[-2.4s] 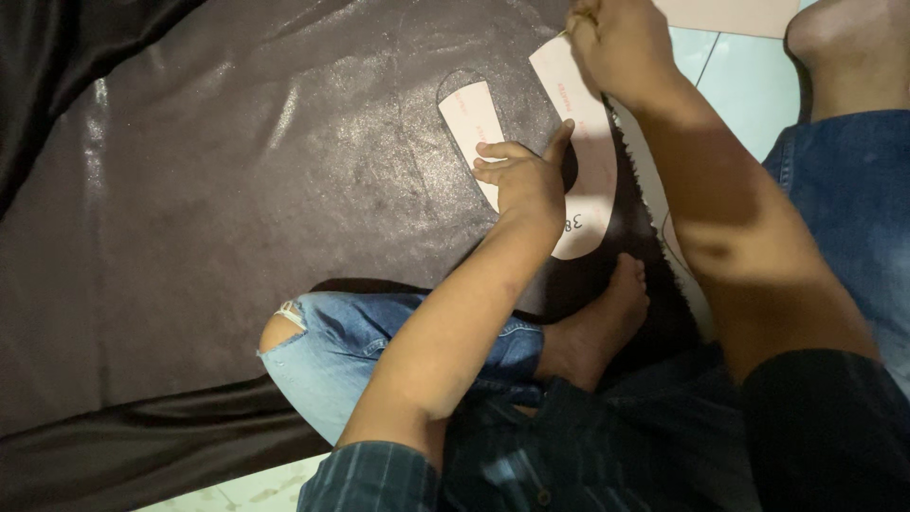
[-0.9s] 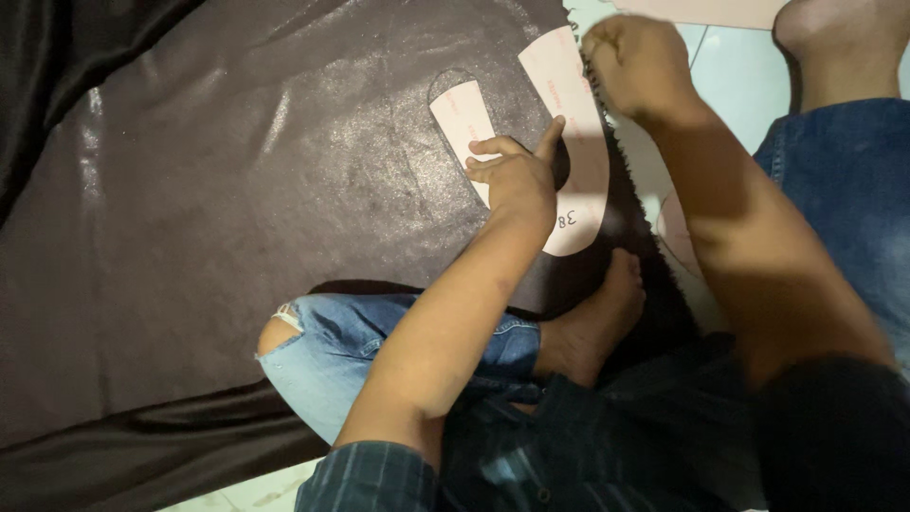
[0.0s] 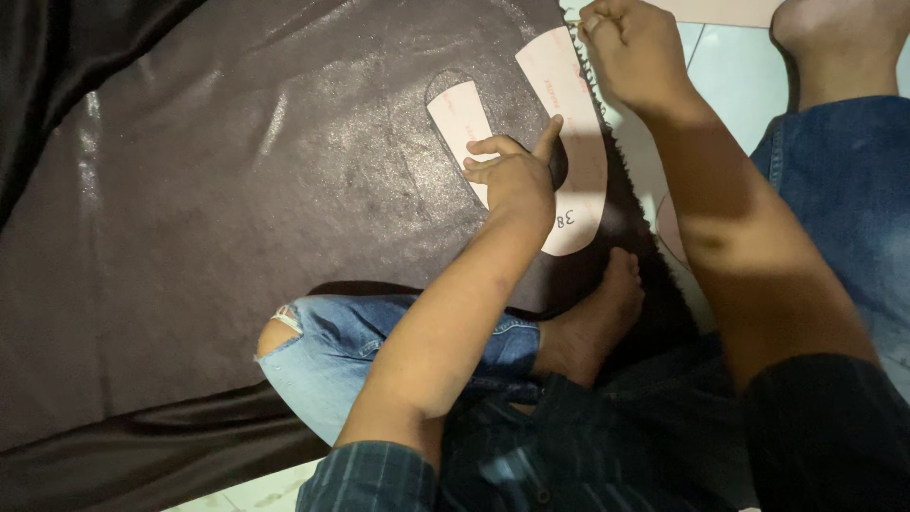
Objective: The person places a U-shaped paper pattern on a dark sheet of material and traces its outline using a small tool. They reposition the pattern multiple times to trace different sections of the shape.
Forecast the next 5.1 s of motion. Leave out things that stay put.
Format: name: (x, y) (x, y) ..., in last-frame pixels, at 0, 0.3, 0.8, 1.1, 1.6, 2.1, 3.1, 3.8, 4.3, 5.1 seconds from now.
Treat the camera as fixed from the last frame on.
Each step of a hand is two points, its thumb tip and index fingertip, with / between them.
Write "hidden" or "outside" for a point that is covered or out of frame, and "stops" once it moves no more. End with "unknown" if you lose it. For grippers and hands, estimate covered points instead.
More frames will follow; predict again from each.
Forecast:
small thin marking tool: (583, 23) (584, 36) (588, 73) (590, 70) (584, 61) (585, 47) (562, 24) (580, 55) (591, 89) (586, 120)
left hand: (505, 184)/(550, 112) (505, 181)/(549, 111) (517, 171)/(545, 108) (514, 171)/(545, 102) (511, 175)/(541, 107) (515, 176)/(542, 107) (568, 165)/(557, 130) (570, 169)/(563, 91) (571, 166)/(559, 106) (559, 198)/(554, 97)
right hand: (599, 20)/(585, 25) (596, 35)/(586, 36) (601, 80)/(593, 74) (600, 81)/(591, 76) (591, 55)/(587, 57) (586, 40)/(580, 38) (555, 18)/(552, 19) (584, 51)/(579, 48) (595, 94)/(595, 95) (586, 126)/(597, 135)

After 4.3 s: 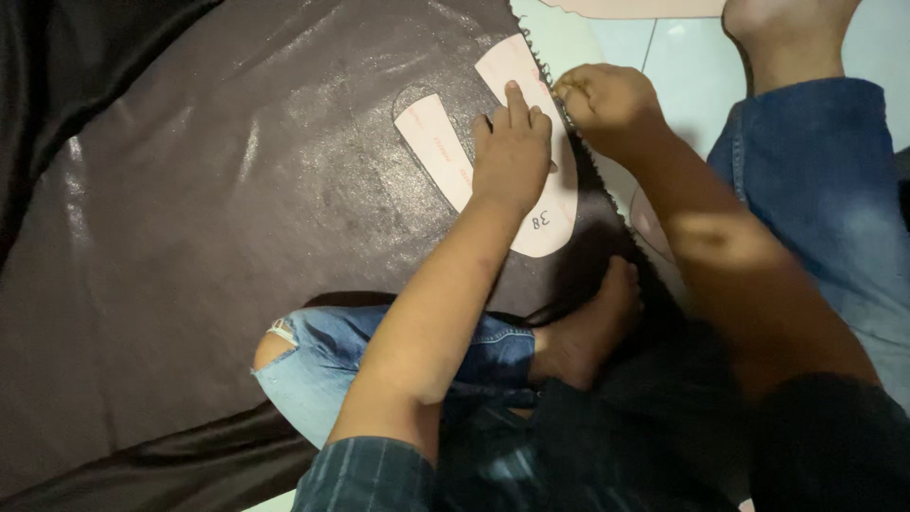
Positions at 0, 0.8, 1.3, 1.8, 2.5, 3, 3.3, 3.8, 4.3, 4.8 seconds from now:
pink U-shaped paper pattern marked 38: (545, 202) (539, 204) (536, 208) (532, 204) (532, 208) (535, 201) (540, 195) (527, 180) (521, 180) (520, 177)
small thin marking tool: (562, 90) (561, 120) (551, 90) (561, 191) (559, 138) (570, 209) (571, 185) (555, 210) (549, 215) (548, 214)
left hand: (551, 167)/(534, 109) (542, 199)/(527, 101) (538, 200)/(525, 103) (536, 198)/(520, 99) (537, 198)/(520, 102) (537, 190)/(524, 110) (531, 181)/(535, 170) (509, 202)/(513, 185) (499, 211)/(496, 197) (493, 209)/(493, 203)
right hand: (566, 94)/(567, 96) (562, 126)/(574, 133) (555, 102)/(557, 105) (563, 199)/(570, 203) (556, 150)/(564, 155) (575, 227)/(567, 214) (578, 199)/(572, 194) (564, 215)/(559, 205) (552, 221)/(548, 211) (548, 224)/(544, 214)

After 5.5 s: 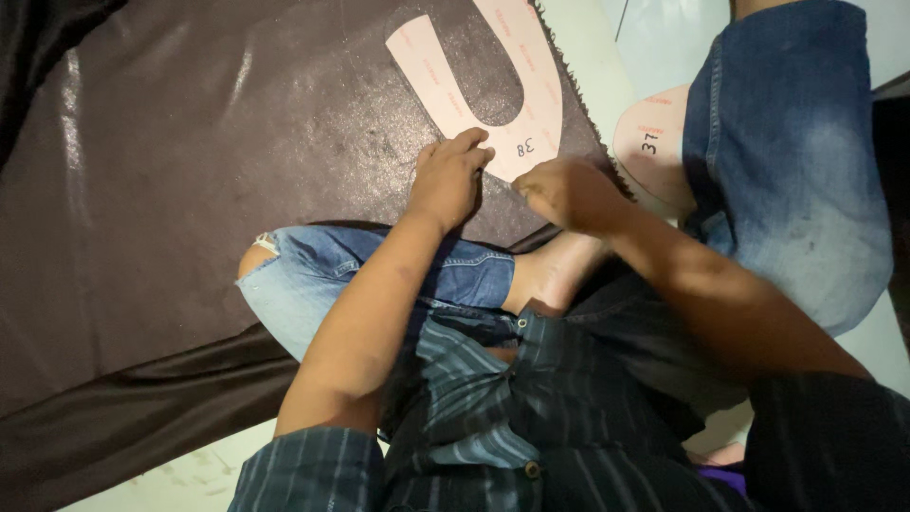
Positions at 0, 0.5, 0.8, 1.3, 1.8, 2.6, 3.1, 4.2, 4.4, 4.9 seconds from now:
pink U-shaped paper pattern marked 38: (518, 135) (521, 136) (527, 133) (530, 133) (531, 133) (531, 129) (539, 132) (564, 134) (566, 135) (570, 139)
small thin marking tool: (518, 188) (515, 184) (503, 178) (494, 170) (494, 168) (486, 161) (563, 153) (496, 151) (496, 152) (484, 135)
left hand: (473, 171)/(491, 156) (472, 165)/(492, 153) (468, 162)/(497, 147) (468, 162)/(500, 148) (474, 169)/(502, 157) (468, 161)/(500, 144) (509, 166)/(512, 139) (562, 199)/(557, 199) (561, 196)/(557, 200) (566, 191)/(554, 177)
right hand: (530, 194)/(523, 188) (526, 196)/(519, 189) (521, 194)/(508, 182) (513, 189)/(502, 179) (511, 190)/(499, 175) (502, 175)/(495, 166) (562, 167)/(562, 162) (503, 155)/(506, 159) (497, 150)/(497, 151) (484, 132)/(486, 133)

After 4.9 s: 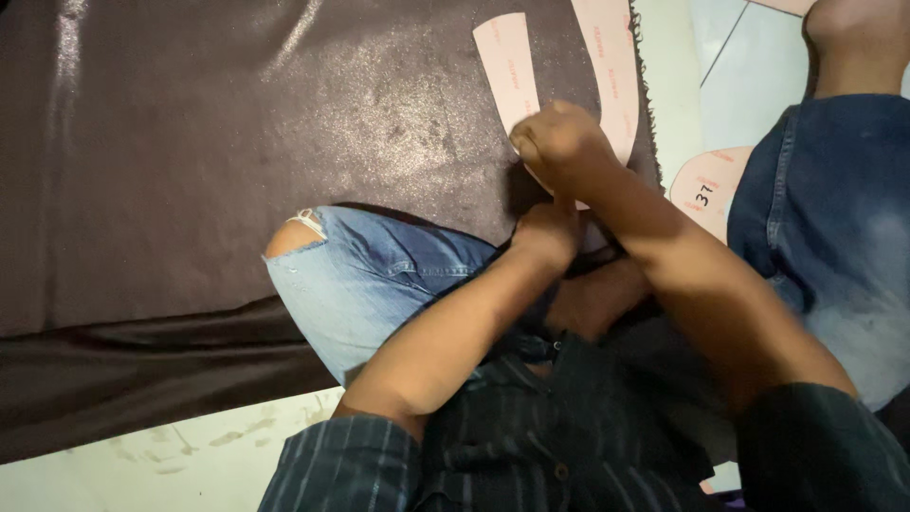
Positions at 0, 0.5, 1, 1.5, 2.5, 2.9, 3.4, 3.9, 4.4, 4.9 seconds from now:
pink U-shaped paper pattern marked 38: (589, 159) (599, 161) (587, 168) (568, 153) (586, 194) (619, 131) (609, 127) (571, 98) (488, 25) outside
small thin marking tool: (516, 139) (521, 148) (501, 92) (623, 156) (672, 159) (679, 124) (671, 131) (655, 145) (601, 109) (596, 86)
left hand: (574, 209)/(563, 192) (573, 238)/(555, 186) (582, 225)/(559, 178) (540, 159)/(513, 140) (540, 233)/(559, 217) (510, 199)/(502, 166) (505, 197)/(508, 177) (501, 197)/(501, 190) (461, 136)/(438, 119) (456, 119)/(429, 91)
right hand: (518, 137)/(517, 138) (523, 138)/(526, 151) (510, 94)/(511, 102) (619, 155)/(617, 154) (651, 168)/(642, 176) (654, 138)/(665, 116) (651, 141)/(652, 124) (629, 156)/(639, 133) (573, 118)/(580, 97) (569, 92)/(581, 86)

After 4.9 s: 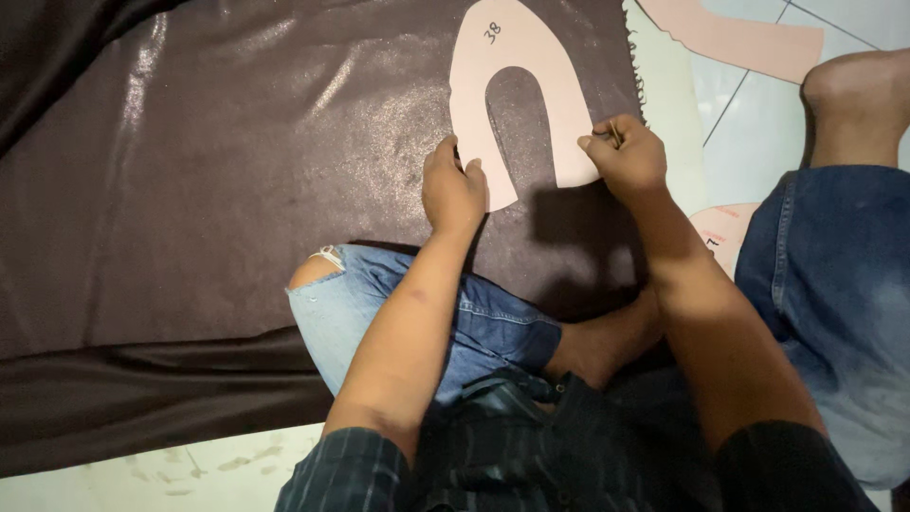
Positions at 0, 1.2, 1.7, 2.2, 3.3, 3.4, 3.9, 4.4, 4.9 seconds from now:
pink U-shaped paper pattern marked 38: (503, 54) (494, 48) (487, 47) (490, 50) (479, 43) (481, 44) (499, 46) stops
small thin marking tool: (611, 135) (607, 161) (597, 162) (599, 164) (596, 183) (586, 174) (561, 177) (576, 172) (592, 170)
left hand: (474, 162)/(450, 136) (462, 158)/(440, 131) (451, 157)/(430, 132) (454, 159)/(433, 133) (460, 163)/(430, 133) (461, 163)/(435, 134) (487, 168)/(464, 131) stops
right hand: (584, 140)/(597, 134) (588, 173)/(590, 142) (581, 170)/(583, 140) (583, 169)/(584, 139) (614, 156)/(605, 159) (593, 165)/(586, 169) (571, 173)/(571, 169) (579, 171)/(579, 170) (590, 166)/(593, 166)

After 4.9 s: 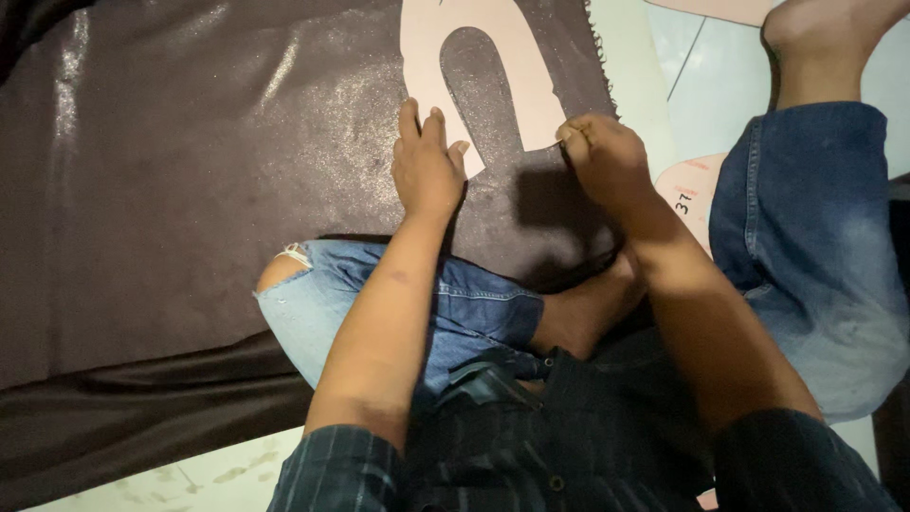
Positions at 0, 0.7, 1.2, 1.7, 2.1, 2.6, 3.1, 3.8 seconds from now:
pink U-shaped paper pattern marked 38: (459, 14) (459, 19) (461, 19) (462, 19) (462, 21) (462, 23) (463, 26) (320, 8)
small thin marking tool: (562, 139) (562, 137) (582, 129) (586, 115) (566, 138) (539, 141) (546, 132) (587, 132)
right hand: (559, 135)/(563, 135) (561, 133)/(564, 136) (592, 119)/(594, 121) (591, 108)/(593, 110) (565, 134)/(570, 133) (541, 131)/(542, 134) (547, 127)/(548, 132) (597, 130)/(582, 128)

